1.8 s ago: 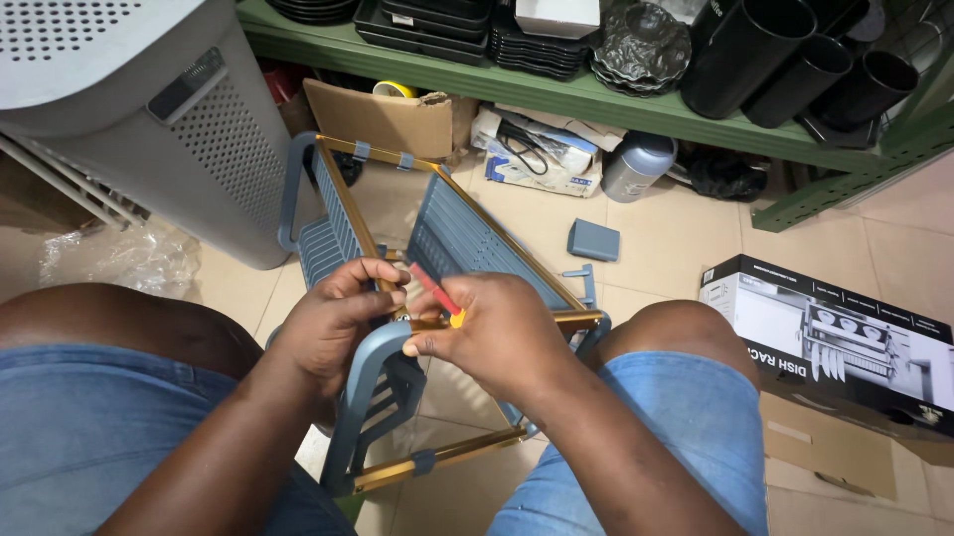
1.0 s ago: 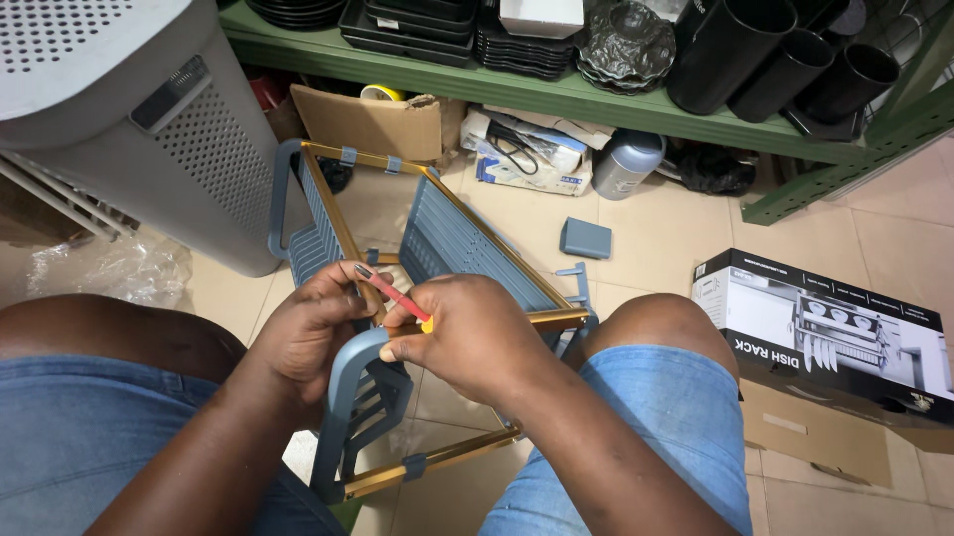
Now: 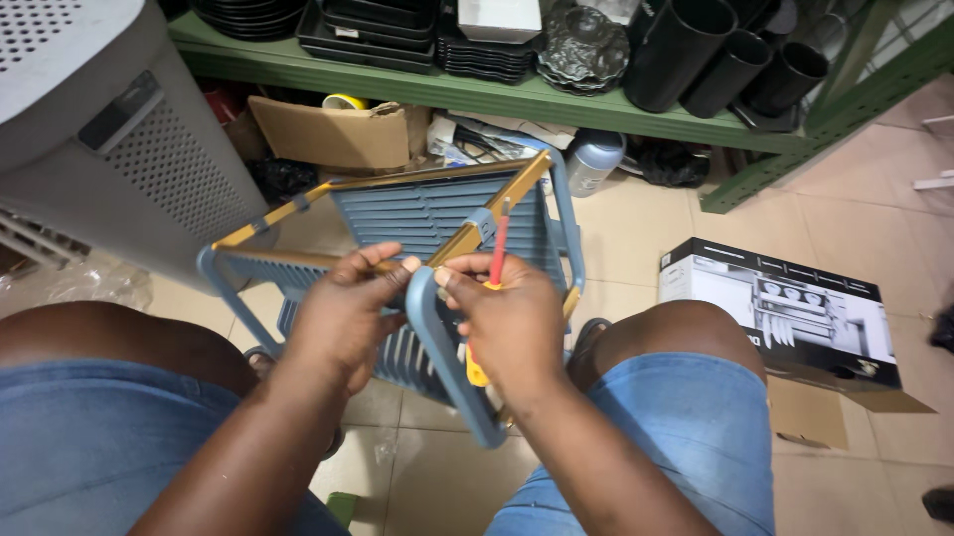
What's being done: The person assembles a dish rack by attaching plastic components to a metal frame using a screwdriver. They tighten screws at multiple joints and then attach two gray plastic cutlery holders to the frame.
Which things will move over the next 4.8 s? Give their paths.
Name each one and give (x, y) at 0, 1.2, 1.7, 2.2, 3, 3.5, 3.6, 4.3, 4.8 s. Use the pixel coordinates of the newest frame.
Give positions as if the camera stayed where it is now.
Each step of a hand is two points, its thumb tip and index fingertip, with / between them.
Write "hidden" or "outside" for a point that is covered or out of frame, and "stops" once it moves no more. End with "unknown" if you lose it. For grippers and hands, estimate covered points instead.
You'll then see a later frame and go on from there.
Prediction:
blue-gray and gold dish rack: (410, 268) (434, 235) (418, 223) (414, 207) (425, 195) (427, 197) (425, 196) (416, 191) (408, 206)
red and yellow screwdriver: (492, 290) (497, 190) (469, 161) (454, 160) (472, 142) (473, 147) (471, 150) (458, 149) (482, 152)
left hand: (405, 267)/(400, 251) (434, 224)/(447, 213) (417, 210)/(428, 201) (433, 189)/(433, 163) (431, 178)/(432, 153) (438, 186)/(440, 163) (438, 184)/(439, 161) (421, 168)/(426, 153) (419, 182)/(428, 168)
right hand: (442, 273)/(445, 273) (452, 196)/(457, 196) (432, 182)/(440, 182) (443, 189)/(429, 136) (452, 176)/(460, 151) (449, 175)/(454, 126) (446, 176)/(460, 128) (437, 170)/(439, 128) (449, 179)/(444, 128)

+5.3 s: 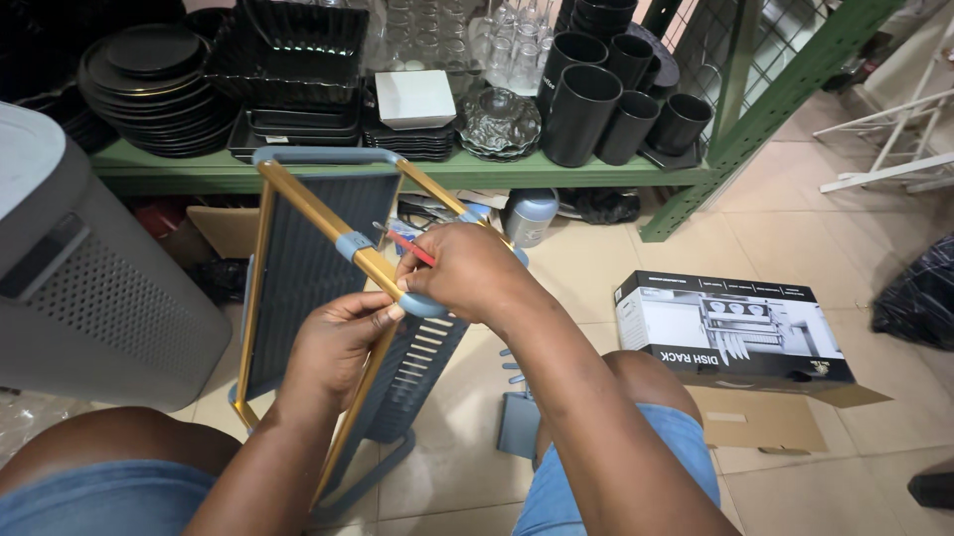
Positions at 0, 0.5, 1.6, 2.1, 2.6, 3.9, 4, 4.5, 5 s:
blue-gray and gold dish rack: (365, 316) (378, 312) (370, 312) (376, 314) (368, 316) (359, 318) (355, 320) (312, 350) (291, 356)
red and yellow screwdriver: (426, 259) (426, 272) (406, 282) (419, 272) (416, 274) (395, 276) (394, 273) (409, 287) (483, 422)
left hand: (395, 312)/(401, 297) (397, 327)/(399, 308) (392, 325)/(397, 307) (386, 323)/(390, 303) (374, 321)/(380, 301) (367, 317)/(378, 303) (362, 316)/(375, 306) (333, 317)/(349, 321) (315, 319)/(333, 312)
right hand: (403, 284)/(406, 279) (411, 290)/(430, 297) (385, 277)/(425, 295) (402, 289)/(421, 285) (393, 294)/(394, 284) (370, 292)/(402, 285) (369, 293)/(406, 292) (373, 313)/(383, 304) (489, 456)/(482, 399)

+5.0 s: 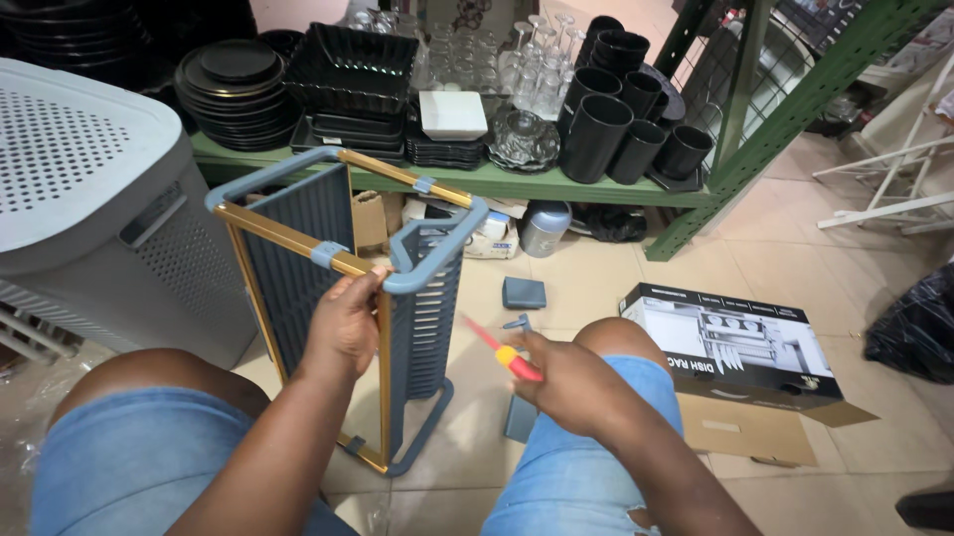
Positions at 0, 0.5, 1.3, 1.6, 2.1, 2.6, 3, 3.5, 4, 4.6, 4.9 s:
red and yellow screwdriver: (511, 359) (465, 228) (448, 226) (444, 226) (440, 228) (433, 229) (415, 231) (419, 240) (412, 239) (417, 233) (428, 235)
left hand: (377, 272)/(390, 270) (384, 276)/(397, 273) (390, 288)/(408, 284) (390, 292)/(406, 288) (390, 288)/(412, 291) (396, 295)/(416, 291) (400, 299)/(416, 296) (394, 301)/(413, 303) (388, 301)/(407, 301) (401, 303)/(416, 302) (401, 297)/(415, 299)
right hand: (516, 382)/(511, 344) (471, 215)/(491, 193) (445, 198)/(471, 158) (439, 203)/(462, 159) (436, 206)/(456, 160) (422, 216)/(436, 170) (394, 231)/(383, 140) (389, 194)/(391, 159) (410, 232)/(374, 149) (389, 215)/(371, 143) (397, 213)/(385, 153)

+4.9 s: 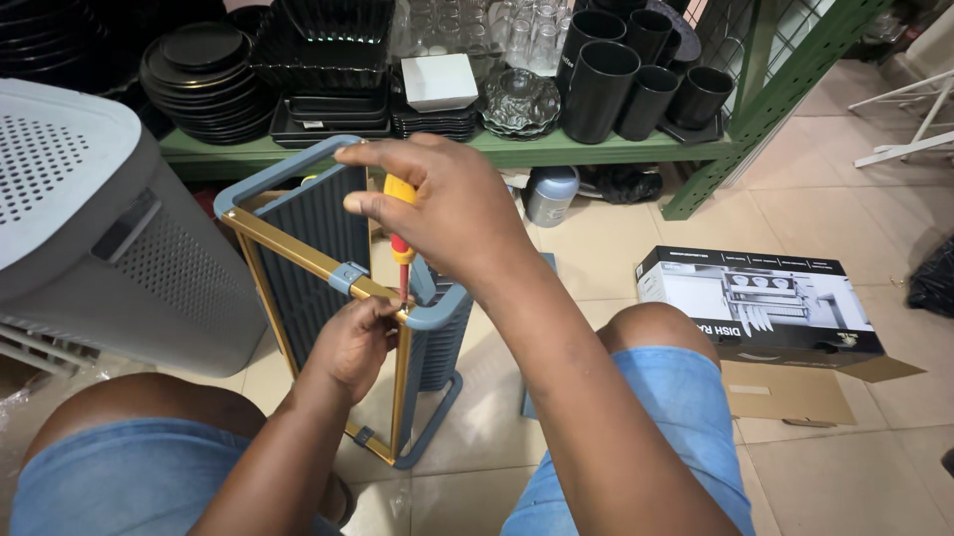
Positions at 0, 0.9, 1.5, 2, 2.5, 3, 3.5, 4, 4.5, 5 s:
right hand: (361, 213)/(337, 144) (383, 214)/(338, 131) (375, 191)/(359, 113) (393, 216)/(357, 140) (367, 225)/(342, 118) (376, 221)/(346, 147) (390, 221)/(351, 135) (391, 212)/(379, 128) (404, 214)/(370, 138) (408, 214)/(371, 135)

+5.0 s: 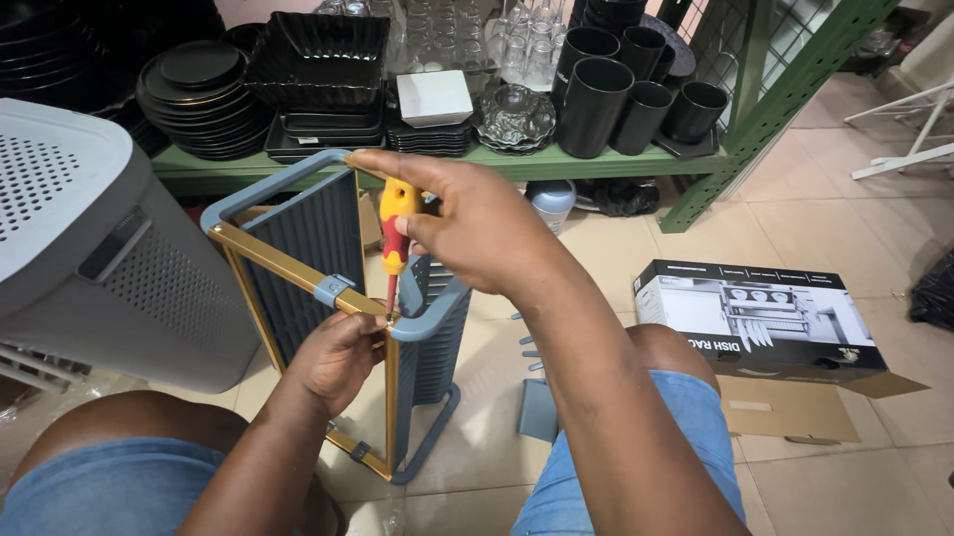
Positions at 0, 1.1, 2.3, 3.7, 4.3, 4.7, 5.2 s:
left hand: (379, 320)/(398, 308) (388, 327)/(402, 315) (380, 309)/(401, 311) (399, 333)/(404, 315) stops
right hand: (393, 232)/(355, 152) (359, 223)/(333, 146) (353, 219)/(357, 178) (386, 234)/(370, 199) (384, 233)/(392, 200) (389, 219)/(414, 188) (387, 246)/(381, 213)

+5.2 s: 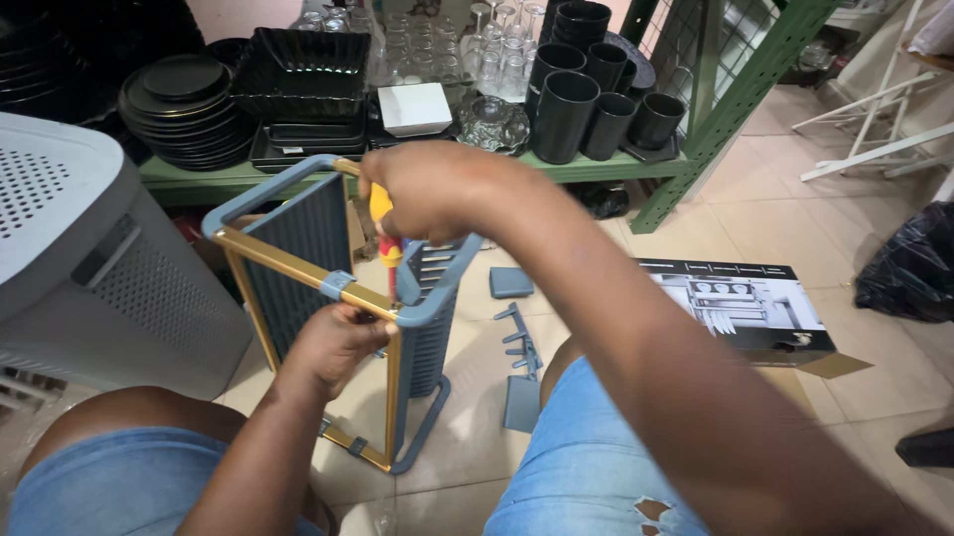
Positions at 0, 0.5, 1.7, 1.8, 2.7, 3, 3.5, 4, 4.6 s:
blue-gray and gold dish rack: (350, 308) (354, 305) (360, 308) (362, 307) (358, 320) (374, 326) (392, 280) (360, 297) (348, 291)
red and yellow screwdriver: (389, 241) (388, 238) (433, 233) (442, 231) (476, 320) (465, 311) (459, 354) (450, 355) (465, 339)
left hand: (392, 327)/(399, 312) (387, 324)/(392, 305) (419, 313)/(419, 296) (426, 314)/(424, 297) (404, 278)/(409, 285) (373, 276)/(381, 277) (279, 265)/(273, 268) (271, 278)/(265, 280) (287, 269)/(292, 281)
right hand: (383, 238)/(376, 208) (364, 234)/(390, 233) (435, 209)/(451, 206) (446, 203)/(455, 203) (454, 253)/(458, 267) (450, 250)/(456, 247) (415, 286)/(426, 309) (381, 301)/(403, 332) (466, 288)/(464, 295)

